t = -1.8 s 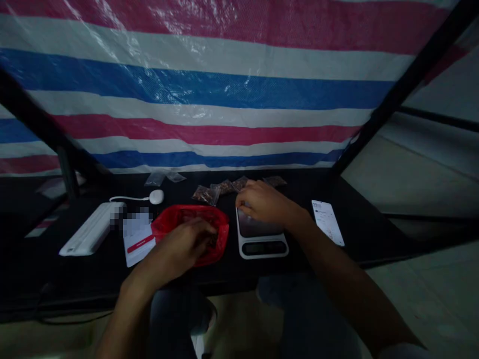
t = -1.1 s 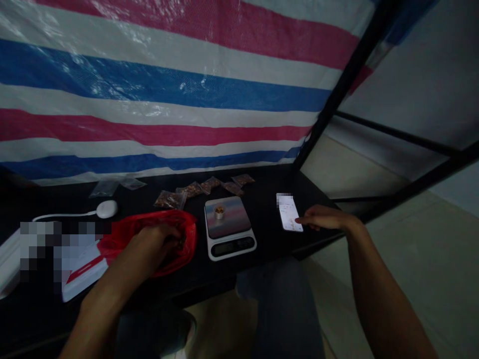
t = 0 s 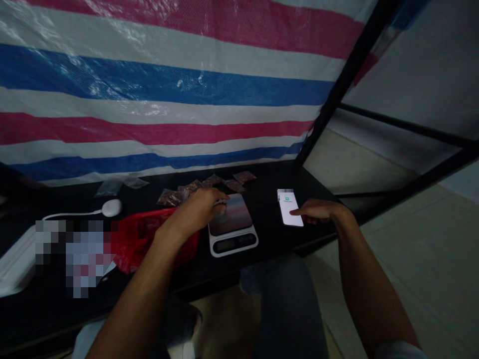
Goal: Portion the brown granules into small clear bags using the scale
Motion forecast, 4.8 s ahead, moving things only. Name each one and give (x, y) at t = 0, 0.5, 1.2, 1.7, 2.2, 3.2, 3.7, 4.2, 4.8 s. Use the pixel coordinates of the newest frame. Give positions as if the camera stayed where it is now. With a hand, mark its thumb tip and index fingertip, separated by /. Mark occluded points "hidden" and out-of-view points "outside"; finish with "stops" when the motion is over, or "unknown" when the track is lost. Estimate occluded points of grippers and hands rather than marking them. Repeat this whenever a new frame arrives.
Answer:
left hand: (224, 204)/(231, 201) (172, 232)/(183, 227) (178, 223)/(185, 223) (179, 221)/(185, 220) (176, 220)/(182, 216) (223, 204)/(229, 206) (170, 241)/(176, 237) (173, 249)/(178, 247) (177, 241)/(183, 242)
right hand: (288, 214)/(304, 222) (288, 215)/(305, 222) (293, 205)/(295, 207) (287, 211)/(292, 206) (282, 212)/(295, 209) (296, 216)/(295, 208) (297, 217)/(297, 219) (297, 218)/(300, 217) (300, 218)/(300, 217)

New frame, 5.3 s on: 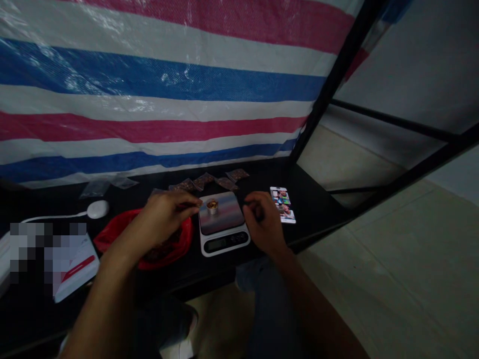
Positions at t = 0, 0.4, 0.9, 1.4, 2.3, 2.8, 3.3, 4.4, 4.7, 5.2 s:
small clear zip bag: (226, 183) (226, 183) (226, 183) (226, 183) (226, 183) (226, 183) (227, 182) (187, 210) (199, 214) (197, 213)
left hand: (200, 208)/(203, 207) (210, 202)/(217, 206) (213, 204)/(223, 201) (207, 197)/(215, 191) (198, 201)/(205, 196) (206, 200)/(212, 195) (190, 207)/(195, 205) (194, 214)/(191, 197) (203, 222)/(199, 205) (205, 218)/(201, 205)
right hand: (248, 207)/(246, 201) (218, 195)/(215, 188) (225, 194)/(223, 192) (227, 195)/(223, 193) (211, 199)/(207, 199) (224, 192)/(219, 193) (235, 185)/(233, 185) (216, 196)/(213, 188) (214, 213)/(209, 206) (206, 212)/(196, 202)

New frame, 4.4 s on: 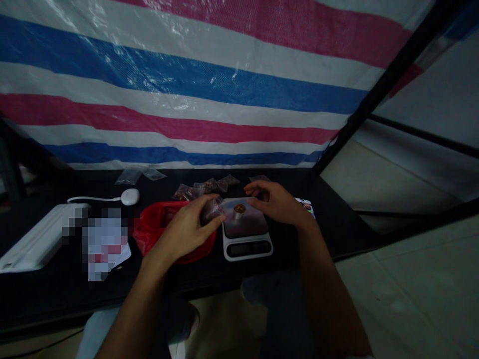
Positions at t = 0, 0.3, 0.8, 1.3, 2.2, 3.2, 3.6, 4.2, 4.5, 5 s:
small clear measuring cup: (239, 211) (239, 211) (234, 208) (226, 206) (236, 206) hidden hidden hidden hidden (244, 210)
small clear zip bag: (212, 209) (222, 215) (221, 213) (217, 212) (215, 208) (218, 213) (219, 215) (213, 209) (214, 207) (250, 178)
left hand: (224, 215)/(220, 197) (230, 224)/(225, 206) (233, 220)/(229, 206) (230, 218)/(227, 202) (228, 210)/(213, 202) (213, 201)/(212, 202) (216, 204)/(215, 205) (208, 198)/(206, 201) (208, 197)/(205, 198) (193, 239)/(197, 227)
right hand: (246, 200)/(243, 191) (240, 217)/(236, 208) (235, 214)/(226, 203) (232, 209)/(220, 197) (230, 211)/(229, 205) (226, 203)/(227, 207) (223, 205)/(223, 208) (223, 203)/(224, 206) (226, 200)/(229, 203) (251, 181)/(249, 178)

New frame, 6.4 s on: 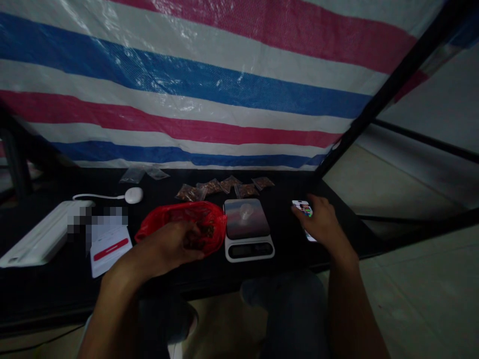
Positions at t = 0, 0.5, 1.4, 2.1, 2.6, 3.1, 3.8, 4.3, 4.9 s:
small clear zip bag: (245, 189) (244, 190) (196, 219) (200, 220) (201, 222) (203, 217) (193, 218) (186, 218) (191, 216)
left hand: (199, 251)/(201, 239) (212, 236)/(212, 237) (204, 212)/(199, 218) (208, 216)/(198, 226) (208, 219)/(201, 229) (200, 219)/(192, 229) (203, 224)/(201, 207) (183, 224)/(182, 200) (196, 222)/(195, 199)
right hand: (292, 207)/(302, 198) (250, 193)/(245, 187) (197, 218)/(203, 220) (198, 225)/(204, 230) (201, 223)/(206, 230) (216, 214)/(216, 222) (204, 215)/(206, 220) (208, 211)/(205, 213) (193, 236)/(192, 208)

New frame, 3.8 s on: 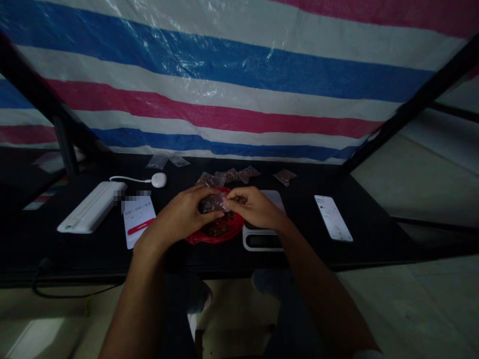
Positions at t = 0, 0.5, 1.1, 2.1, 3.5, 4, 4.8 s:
small clear zip bag: (215, 203) (208, 203) (213, 201) (269, 171) (268, 179) stops
small clear zip bag: (207, 179) (207, 179) (207, 179) (207, 178) (220, 199) stops
left hand: (224, 210)/(222, 194) (205, 209)/(204, 185) (218, 208)/(217, 185) (206, 177)/(207, 169) (226, 194)/(222, 204) (226, 197)/(221, 205) (227, 219)/(224, 189)
right hand: (225, 201)/(226, 207) (229, 199)/(226, 200) (214, 221)/(212, 194) (265, 176)/(273, 163) (212, 205)/(221, 204) (217, 204)/(223, 206) (232, 198)/(233, 201)

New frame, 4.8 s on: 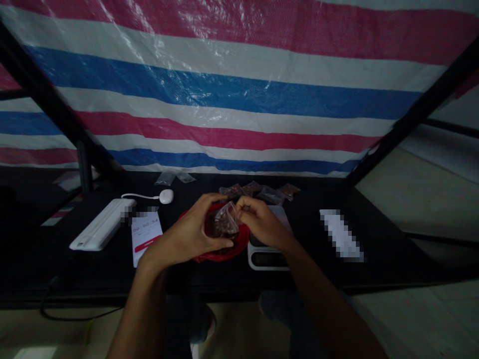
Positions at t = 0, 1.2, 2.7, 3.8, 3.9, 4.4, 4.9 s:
small clear zip bag: (225, 219) (212, 222) (203, 196) (200, 200) stops
small clear zip bag: (231, 190) (231, 190) (229, 192) (221, 215) (224, 217) (223, 220) (214, 216)
left hand: (232, 237)/(229, 207) (204, 230)/(216, 208) (201, 195)/(199, 184) (226, 215)/(223, 219) (226, 216)/(224, 222) (217, 216)/(214, 224) (215, 227)/(219, 211)
right hand: (237, 215)/(238, 218) (221, 240)/(212, 209) (234, 200)/(226, 185) (219, 222)/(223, 224) (224, 221)/(225, 225) (233, 217)/(237, 221) (229, 226)/(224, 201)

